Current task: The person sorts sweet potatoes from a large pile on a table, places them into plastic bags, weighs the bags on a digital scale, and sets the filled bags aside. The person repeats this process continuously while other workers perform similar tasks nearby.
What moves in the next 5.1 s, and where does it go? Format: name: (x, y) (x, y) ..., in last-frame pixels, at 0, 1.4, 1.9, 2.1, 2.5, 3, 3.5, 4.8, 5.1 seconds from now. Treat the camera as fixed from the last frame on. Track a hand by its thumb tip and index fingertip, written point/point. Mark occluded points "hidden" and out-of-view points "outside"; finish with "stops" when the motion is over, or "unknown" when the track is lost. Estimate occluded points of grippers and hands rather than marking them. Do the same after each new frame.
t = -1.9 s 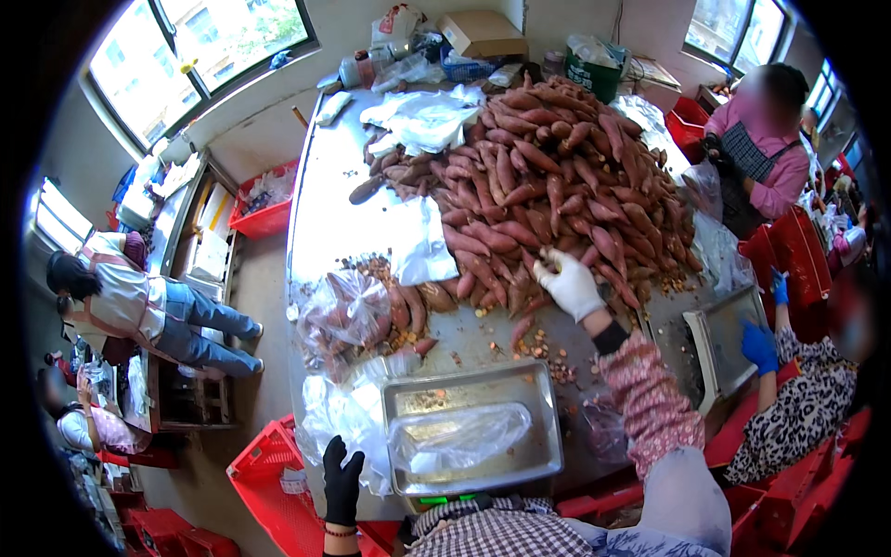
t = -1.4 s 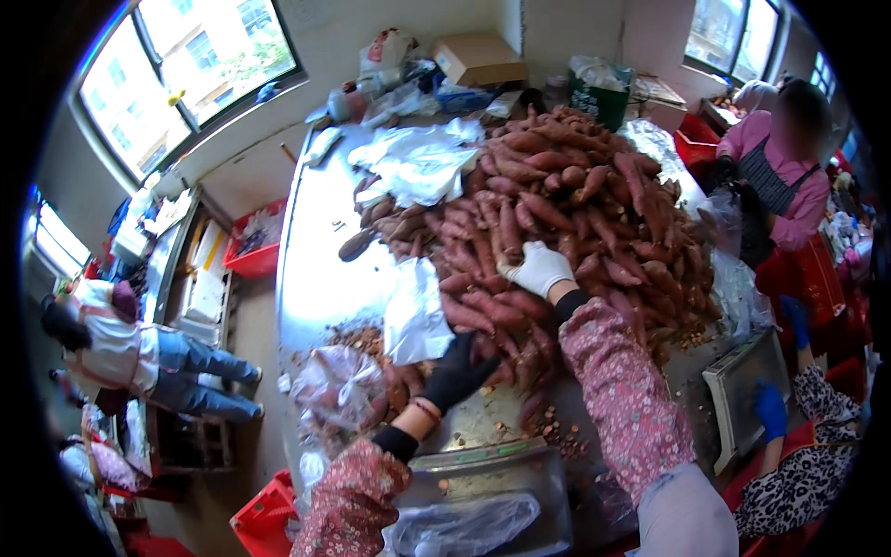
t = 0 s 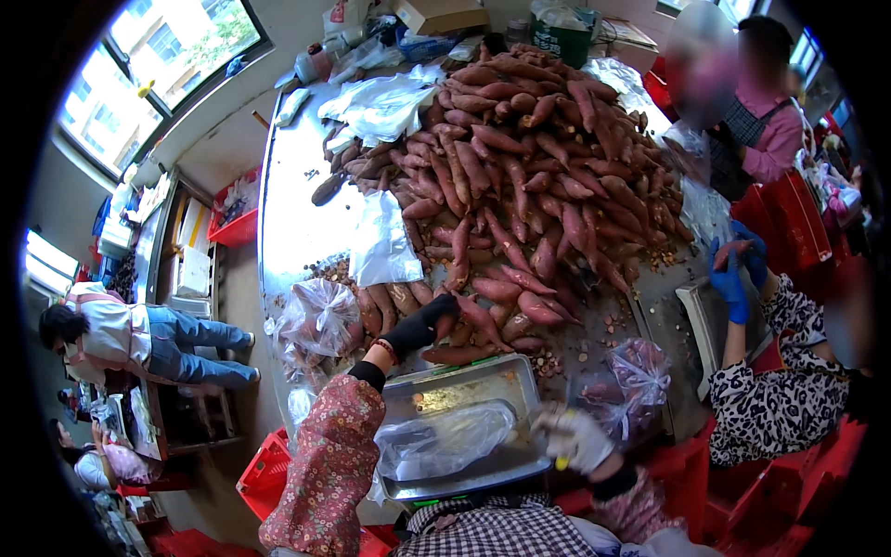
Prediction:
plump sweet potato: (444, 324) (491, 413) (486, 412) (449, 410) (441, 457) (469, 456) (462, 471) stops
brownish sweet potato: (515, 327) (515, 327) (515, 327) (515, 327) (515, 327) (515, 326) (476, 417) (489, 403) (485, 396)
small yellow-handled knife: (560, 457) (540, 415) (512, 405) (558, 370) hidden hidden hidden (582, 366) (524, 399)
left hand: (441, 332)/(461, 309) (460, 381)/(480, 374) (455, 388)/(466, 378) (426, 392)/(429, 372) (452, 431)/(444, 417) (482, 433)/(473, 413) (453, 390)/(472, 377) (504, 410)/(501, 386) (459, 380)/(477, 369)
right hand: (553, 417)/(537, 413) (548, 414)/(544, 390) (525, 402)/(523, 374) (552, 373)/(553, 356) (559, 321)/(568, 303) (520, 332)/(517, 305) (516, 425)/(498, 406) (570, 364)/(573, 342) (529, 402)/(523, 373)

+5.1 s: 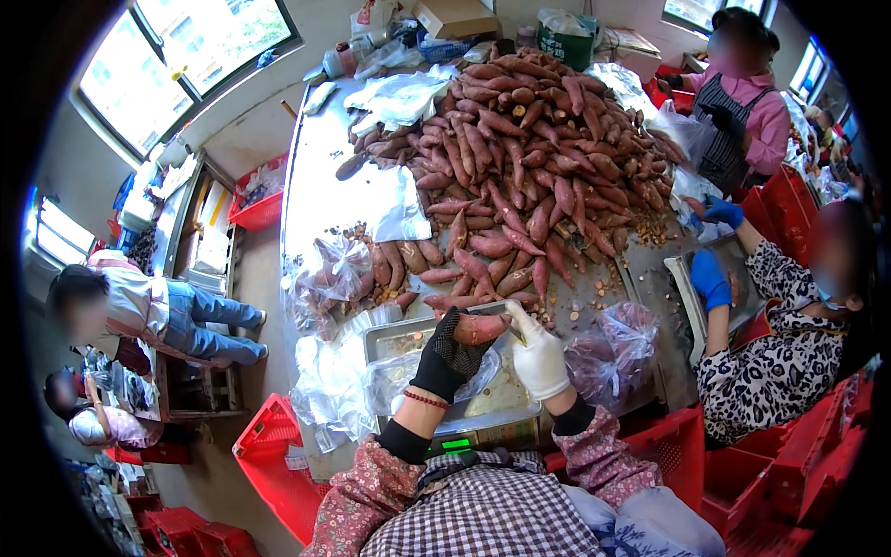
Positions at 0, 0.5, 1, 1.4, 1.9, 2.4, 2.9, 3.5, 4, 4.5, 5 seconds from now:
plump sweet potato: (449, 382) (449, 382) (449, 382) (457, 374) (373, 360) (334, 360) (403, 371) hidden hidden (445, 397) (445, 397)
brownish sweet potato: (477, 329) (433, 366) (442, 367) (444, 364) (363, 351) (319, 354) (384, 356) (410, 373) stops
slender sweet potato: (540, 278) (540, 272) (545, 287) (522, 328) (465, 363) (470, 347) (483, 354) (500, 363) (501, 340) (466, 335) (449, 364)
small yellow-handled knife: (512, 330) (537, 341) (559, 351) (545, 370) (488, 380) (548, 318) (488, 355) (530, 352) (530, 330) (498, 338) (485, 365)
clear plastic bag: (439, 376) (439, 376) (439, 376) (440, 369) (366, 363) (332, 366) (408, 363) (427, 378) stops
left hand: (455, 311)/(472, 306) (441, 382)/(433, 360) (443, 350)/(442, 341) (465, 388)/(442, 336) (395, 382)/(363, 342) (359, 376)/(322, 337) (414, 384)/(397, 335) (497, 371)/(494, 330) (505, 348)/(499, 324) (484, 361)/(486, 332) (449, 372)/(445, 357)
right hand: (517, 336)/(512, 303) (537, 287)/(548, 286) (557, 293)/(542, 313) (535, 345)/(535, 358) (481, 375)/(490, 367) (528, 323)/(539, 312) (482, 356)/(490, 346) (519, 357)/(515, 349) (531, 325)/(530, 316) (500, 344)/(496, 314) (482, 382)/(501, 370)

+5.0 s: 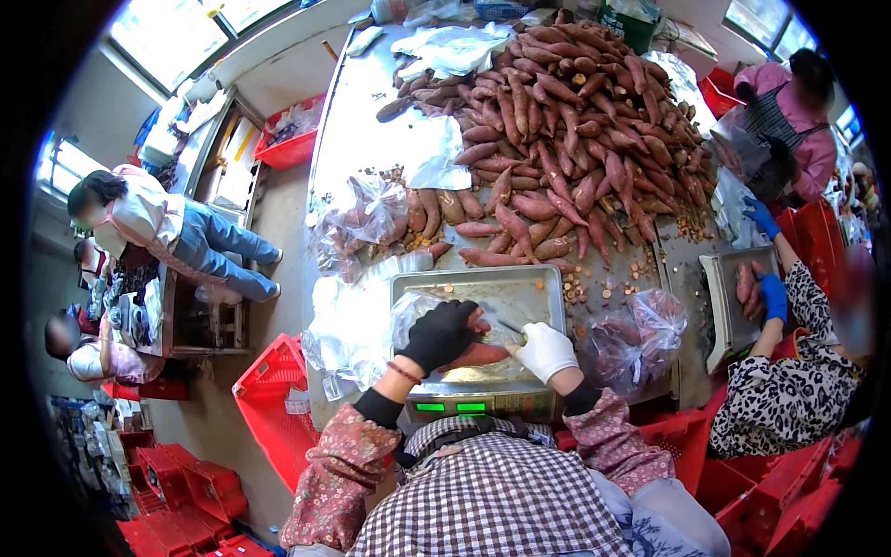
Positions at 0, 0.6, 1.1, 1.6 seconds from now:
slender sweet potato: (476, 322) (462, 337) (462, 327) (475, 336)
small yellow-handled knife: (512, 329) (540, 307) (540, 328) hidden
clear plastic bag: (452, 334) (464, 333) (457, 331) (487, 342)
left hand: (478, 330)/(476, 314) (421, 324)/(408, 313) (380, 315)/(382, 310) (456, 365)/(449, 310)
right hand: (508, 346)/(527, 336) (520, 327)/(528, 319) (533, 336)/(529, 337) (533, 254)/(548, 252)

